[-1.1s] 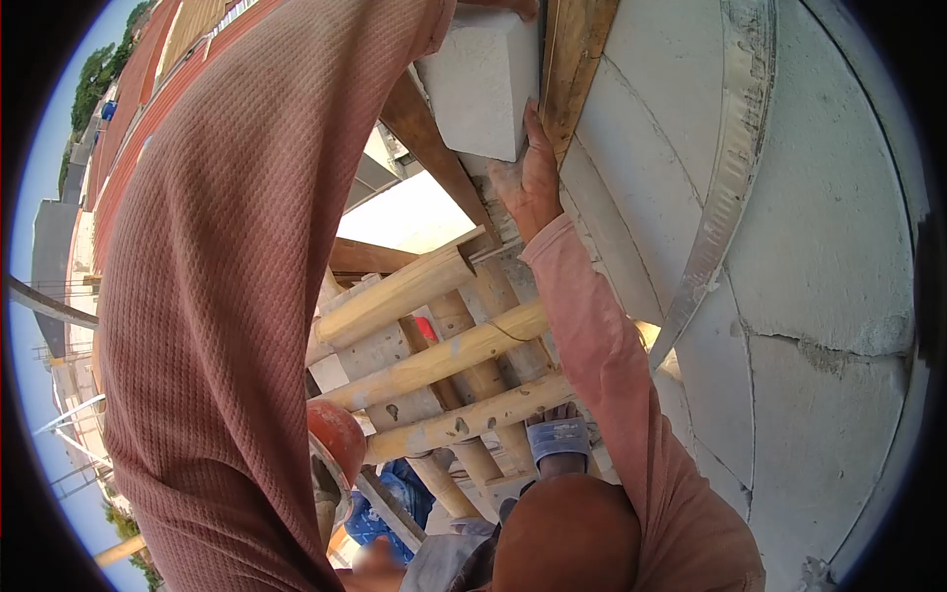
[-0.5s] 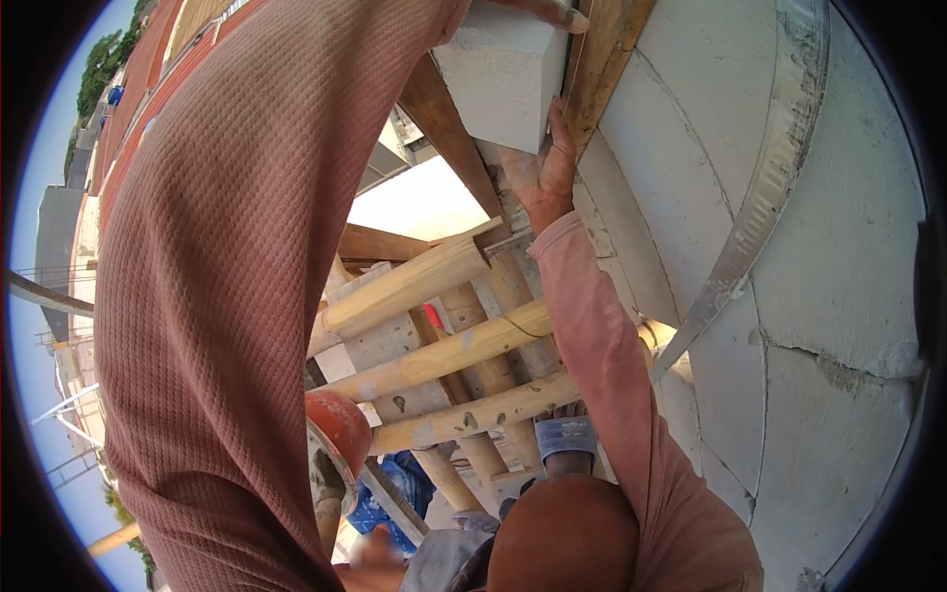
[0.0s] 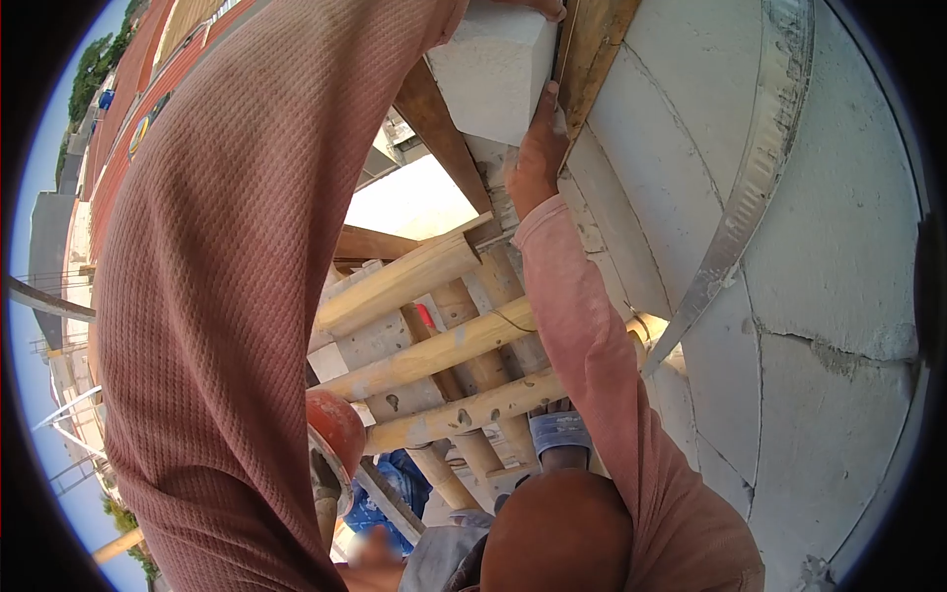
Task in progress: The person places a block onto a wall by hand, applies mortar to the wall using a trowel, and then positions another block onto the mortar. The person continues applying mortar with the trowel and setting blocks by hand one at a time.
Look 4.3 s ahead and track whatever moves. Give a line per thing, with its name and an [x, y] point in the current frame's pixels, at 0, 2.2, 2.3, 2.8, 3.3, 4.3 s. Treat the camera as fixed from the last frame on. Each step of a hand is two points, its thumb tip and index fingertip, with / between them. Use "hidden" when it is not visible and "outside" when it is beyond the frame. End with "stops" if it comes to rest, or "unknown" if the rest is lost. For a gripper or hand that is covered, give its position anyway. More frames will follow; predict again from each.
white concrete block: [496, 71] [508, 82] [508, 89] [488, 101] [478, 114] [531, 110]
left hand: [555, 17]/outside [581, 3]/outside [578, 11]/outside [582, 21]/outside [583, 45]/outside [505, 90]/[561, 4]
right hand: [548, 90]/[543, 100] [549, 96]/[531, 90] [548, 102]/[531, 98] [544, 130]/[522, 129] [530, 161]/[505, 159] [550, 177]/[547, 153]

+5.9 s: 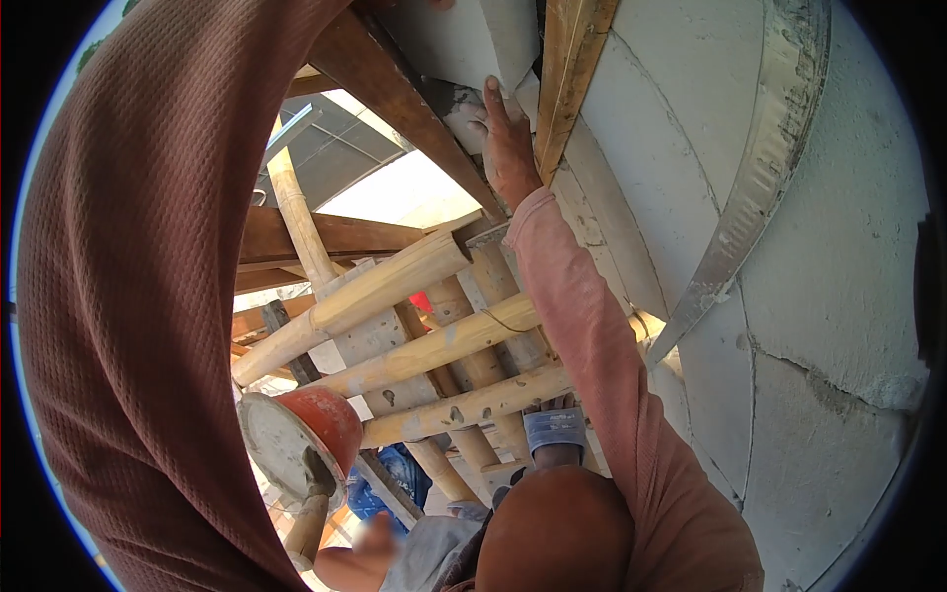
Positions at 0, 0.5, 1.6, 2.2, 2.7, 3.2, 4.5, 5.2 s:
white concrete block: [474, 50] [467, 40] [468, 37] [471, 40] [467, 29] [468, 30] [471, 42] [465, 40]

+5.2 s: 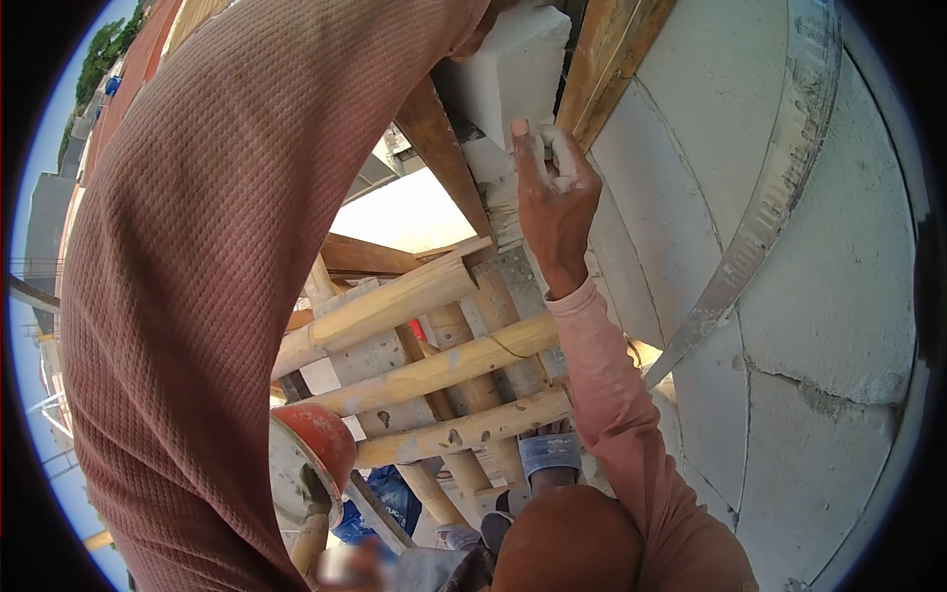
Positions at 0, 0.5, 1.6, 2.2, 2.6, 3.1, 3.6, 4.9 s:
white concrete block: [511, 74] [483, 78] [515, 130] [505, 218] [477, 234] [464, 282] [510, 202] [488, 145]
left hand: [406, 325]/[344, 221] [304, 488]/[219, 374] outside/[346, 566] outside/[362, 556] outside/[366, 550] outside/[370, 547] outside/[386, 566] outside/[391, 566]
right hand: [509, 134]/[518, 140] [466, 49]/outside [461, 98]/[516, 17] [550, 237]/[481, 124] [573, 233]/[450, 204] [576, 260]/[467, 302] [628, 172]/[495, 186] [573, 73]/[462, 111]

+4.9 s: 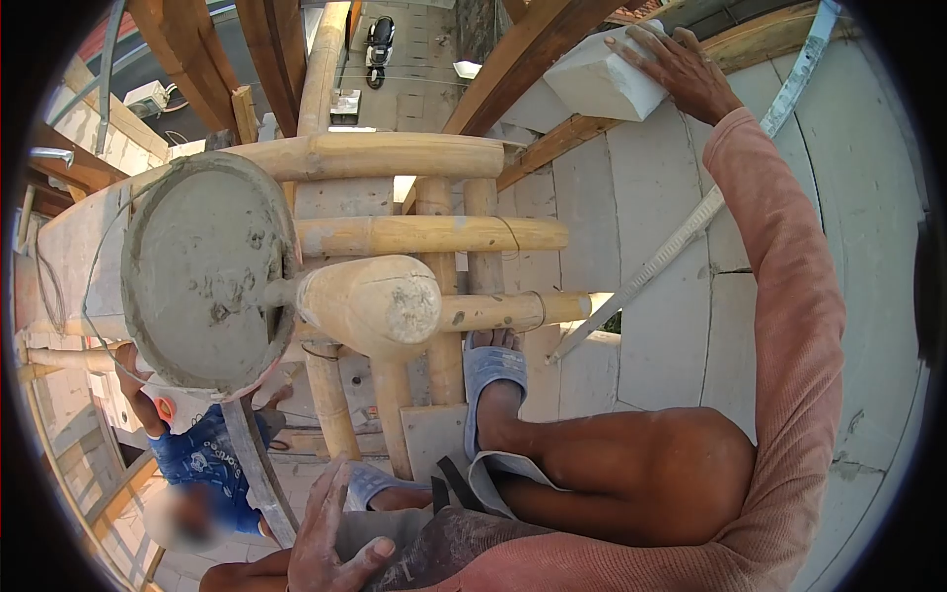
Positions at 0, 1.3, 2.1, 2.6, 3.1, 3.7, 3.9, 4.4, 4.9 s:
white concrete block: [607, 74] [607, 66] [609, 69] [609, 68] [609, 70] [606, 91] [598, 108] [593, 118] [600, 112]
right hand: [675, 72]/[618, 48] [663, 62]/[616, 32] [644, 76]/[618, 36] [641, 69]/[619, 25] [644, 72]/[618, 32] [653, 75]/[617, 52] [645, 95]/[609, 67] [654, 90]/[618, 55] unknown

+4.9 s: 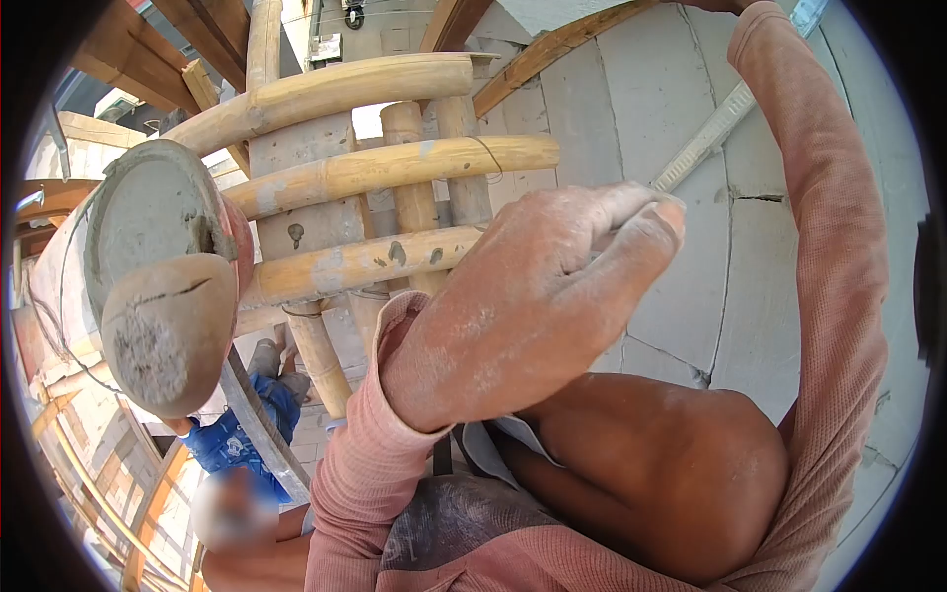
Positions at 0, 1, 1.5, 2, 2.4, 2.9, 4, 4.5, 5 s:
white concrete block: [578, 5] outside [511, 16] [432, 85] [406, 150] [384, 176] [395, 192] [431, 136] [599, 28]
thin white string: hidden hidden hidden hidden hidden hidden [731, 156] [773, 52] [773, 52]

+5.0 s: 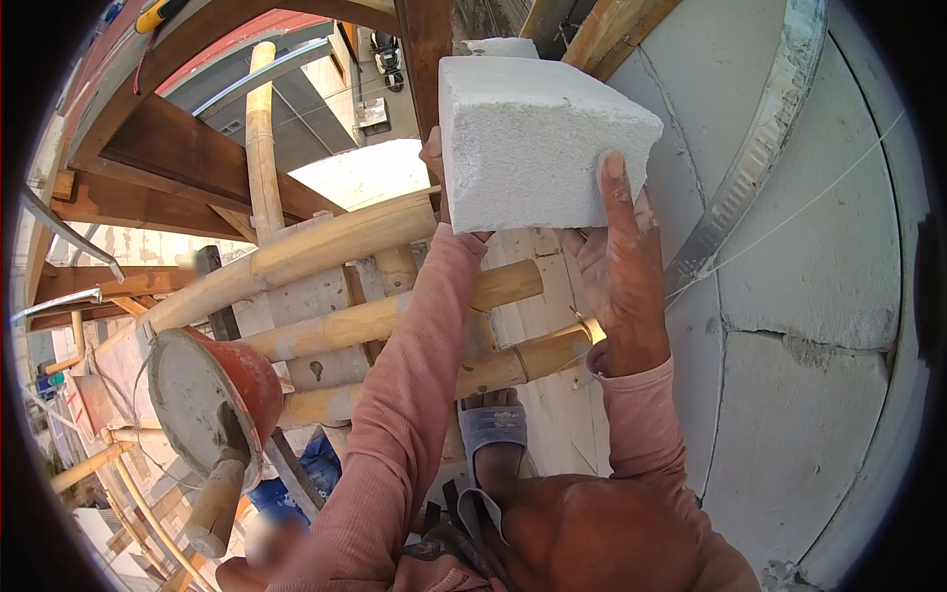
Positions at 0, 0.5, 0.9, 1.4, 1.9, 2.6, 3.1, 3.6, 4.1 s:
white concrete block: [540, 142] [554, 115] [538, 70] [526, 41] [508, 43] [510, 47] [497, 109] [341, 347] [336, 362]
left hand: [437, 145]/[467, 134] [431, 113]/[495, 99] [435, 90]/[502, 78] [434, 85]/[492, 75] [434, 84]/[488, 74] [441, 75]/[490, 79] [419, 161]/[481, 140] [323, 410]/[334, 401] [352, 428]/[328, 416]
right hand: [623, 165]/[597, 149] [624, 131]/[610, 125] [600, 78]/[595, 78] [573, 40]/[612, 53] [498, 54]/outside [520, 46]/outside [505, 178]/[508, 26] [332, 290]/[370, 251] [323, 290]/[372, 245]

